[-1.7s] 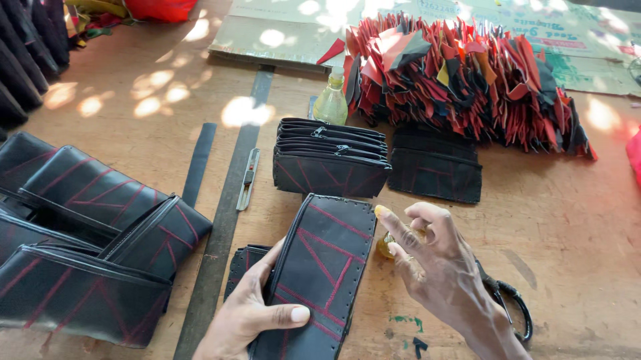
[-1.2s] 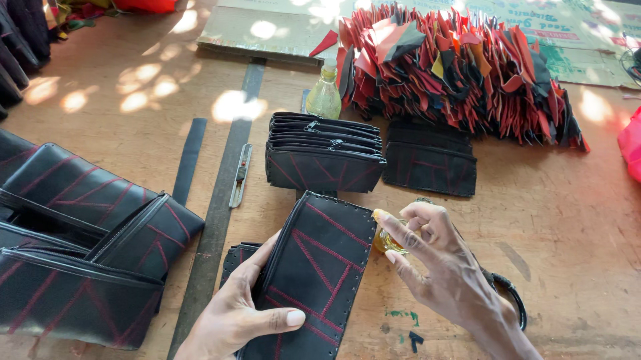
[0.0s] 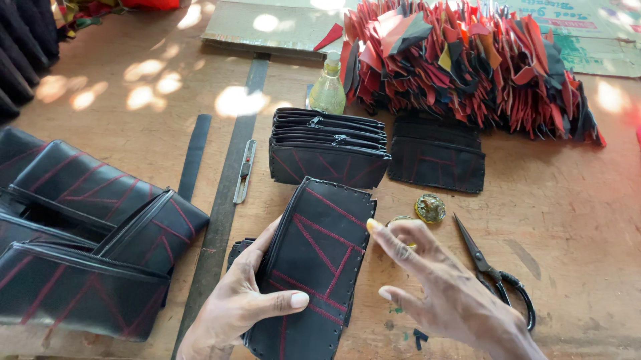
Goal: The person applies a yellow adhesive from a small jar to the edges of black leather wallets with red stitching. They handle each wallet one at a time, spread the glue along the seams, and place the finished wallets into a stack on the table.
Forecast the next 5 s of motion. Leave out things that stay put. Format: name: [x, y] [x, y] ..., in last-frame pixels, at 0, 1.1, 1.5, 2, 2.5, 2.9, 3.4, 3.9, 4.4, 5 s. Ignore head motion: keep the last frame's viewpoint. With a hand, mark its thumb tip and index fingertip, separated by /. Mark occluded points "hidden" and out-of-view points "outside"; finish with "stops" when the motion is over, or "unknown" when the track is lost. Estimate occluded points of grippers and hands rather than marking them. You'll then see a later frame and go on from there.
black leather wallet with red stitching: [314, 270] [307, 246] [308, 237] [285, 225] [264, 287] [286, 292] [298, 292] [294, 284] [295, 280] [295, 272]
left hand: [308, 300]/[296, 217] [308, 269]/[292, 192] [309, 261]/[291, 186] [276, 232]/[268, 188] [263, 285]/[258, 270] [275, 322]/[268, 305] [277, 335]/[270, 320] [278, 323]/[273, 306] [286, 315]/[278, 298] [297, 295]/[293, 271]
right hand: [388, 296]/[376, 226] [397, 327]/[354, 293] [384, 328]/[351, 287] [413, 296]/[403, 251] [407, 262]/[395, 234] [442, 271]/[460, 225] [382, 345]/[378, 245] outside/[357, 316] [362, 343]/[362, 245] [376, 324]/[369, 259]

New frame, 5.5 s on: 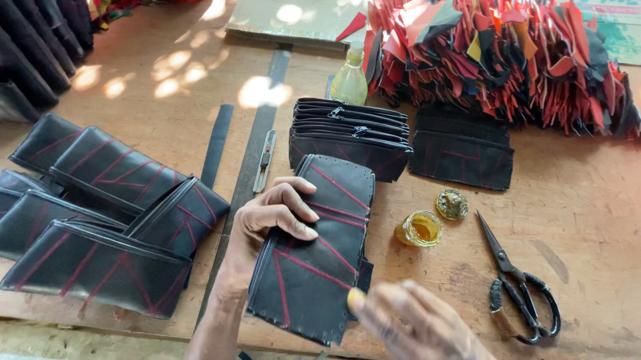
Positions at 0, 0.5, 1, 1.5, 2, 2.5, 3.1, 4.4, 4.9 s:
black leather wallet with red stitching: [314, 248] [307, 245] [313, 242] [312, 234] [306, 230] [235, 193] [266, 220] [300, 210] [304, 208]
left hand: [313, 272]/[311, 241] [306, 266]/[304, 237] [313, 268]/[310, 234] [314, 257]/[308, 227] [306, 253]/[302, 225] [208, 212]/[224, 176] [272, 250]/[267, 212] [297, 229]/[304, 221] [305, 224]/[311, 212]
right hand: [376, 332]/[360, 306] [438, 273]/[433, 234] [383, 355]/[369, 268] [372, 337]/[359, 268] [374, 335]/[372, 274] [439, 267]/[426, 223] [435, 273]/[428, 234] [349, 295]/[341, 243] [367, 280]/[349, 239]

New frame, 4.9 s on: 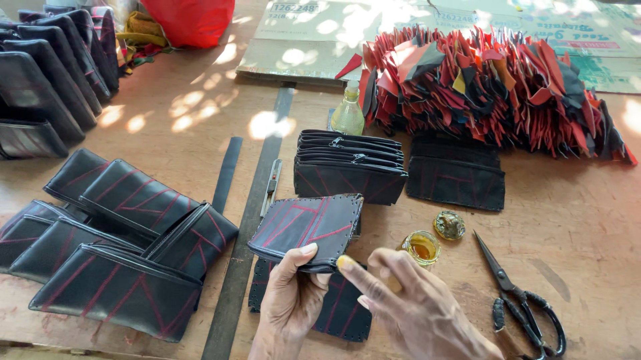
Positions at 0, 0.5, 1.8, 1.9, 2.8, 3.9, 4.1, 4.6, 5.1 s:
black leather wallet with red stitching: [309, 230] [311, 230] [290, 233] [290, 233] [293, 229] [298, 227] [296, 227] [263, 213] [236, 278]
left hand: [309, 245]/[315, 234] [313, 244]/[318, 236] [315, 276]/[305, 233] [315, 277]/[303, 235] [317, 269]/[304, 227] [319, 261]/[307, 220] [318, 259]/[305, 220] [286, 244]/[285, 222] [272, 241]/[285, 218]
right hand: [371, 301]/[352, 259] [387, 298]/[356, 253] [395, 302]/[390, 247] [399, 294]/[389, 250] [388, 334]/[363, 292] [389, 323]/[364, 295] [395, 317]/[376, 284] [440, 280]/[438, 244] [424, 275]/[438, 243]

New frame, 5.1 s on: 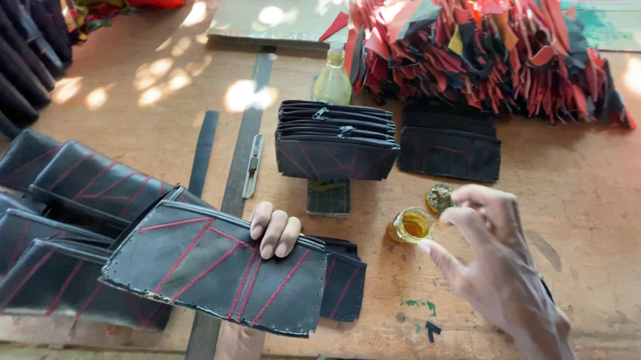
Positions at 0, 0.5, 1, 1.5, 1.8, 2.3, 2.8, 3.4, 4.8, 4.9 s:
black leather wallet with red stitching: [218, 268] [228, 269] [228, 271] [227, 262] [231, 251] [226, 243] [291, 120] [341, 167] stops
left hand: [255, 226]/[269, 201] [261, 235]/[275, 219] [259, 231]/[271, 227] [256, 217]/[267, 224] [257, 204]/[266, 218] [253, 193]/[264, 210] [255, 148]/[241, 124] [332, 163]/[336, 147] [295, 122]/[307, 109] [288, 143]/[297, 131]
right hand: [417, 253]/[432, 219] [352, 347]/[340, 260] [356, 338]/[342, 264] [358, 329]/[343, 270] [368, 315]/[354, 279] [363, 316]/[341, 283] [355, 346]/[336, 319] [358, 343]/[338, 316] [365, 338]/[345, 314] [381, 331]/[371, 303]

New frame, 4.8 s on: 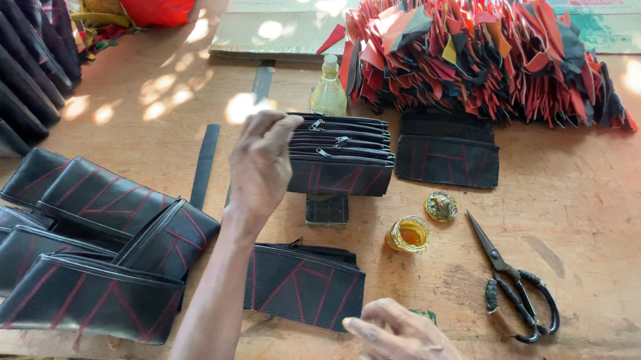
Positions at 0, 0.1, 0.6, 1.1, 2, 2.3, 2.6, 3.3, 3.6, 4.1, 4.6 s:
black leather wallet with red stitching: [302, 287] [302, 287] [296, 292] [293, 298] [313, 286] [323, 279] [320, 271] [325, 258] [325, 258] [302, 278] [213, 237]
left hand: [293, 133]/[304, 120] [286, 154]/[295, 142] [327, 322]/[332, 266] [299, 279]/[287, 243] [318, 271]/[320, 239] [329, 276]/[322, 236] [308, 277]/[307, 250] [310, 276]/[316, 251] [313, 269]/[312, 250] [298, 275]/[309, 250] [242, 278]/[217, 221]
right hand: [368, 348]/[347, 324] [384, 341]/[372, 312] [419, 267]/[409, 232] [437, 277]/[428, 243] [373, 319]/[366, 243] [410, 271]/[385, 234] [388, 309]/[399, 228] [406, 357]/[368, 232] outside/[477, 220] [402, 288]/[406, 214] [420, 268]/[405, 230]

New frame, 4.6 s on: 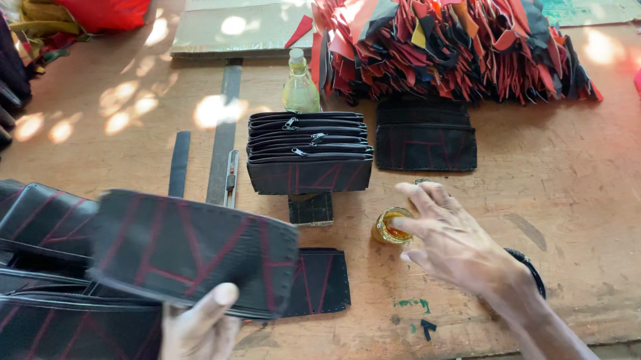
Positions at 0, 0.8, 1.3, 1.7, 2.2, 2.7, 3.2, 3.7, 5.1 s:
black leather wallet with red stitching: [195, 252] [255, 256] [254, 257] [243, 264] [246, 278] [244, 280] [261, 289] [294, 296] [272, 232]
left hand: [230, 291]/[198, 234] [293, 278]/[275, 244] [295, 279]/[274, 244] [286, 274]/[269, 246] [295, 276]/[277, 256] [288, 256]/[274, 244] [305, 273]/[299, 251] [307, 292]/[309, 260] [297, 252]/[280, 225]
right hand: [411, 257]/[393, 221] [385, 336]/[382, 238] [368, 309]/[361, 234] [381, 264]/[376, 210] [372, 328]/[352, 224] [411, 312]/[338, 237] [387, 308]/[355, 217] [410, 305]/[357, 221] [365, 288]/[380, 211]

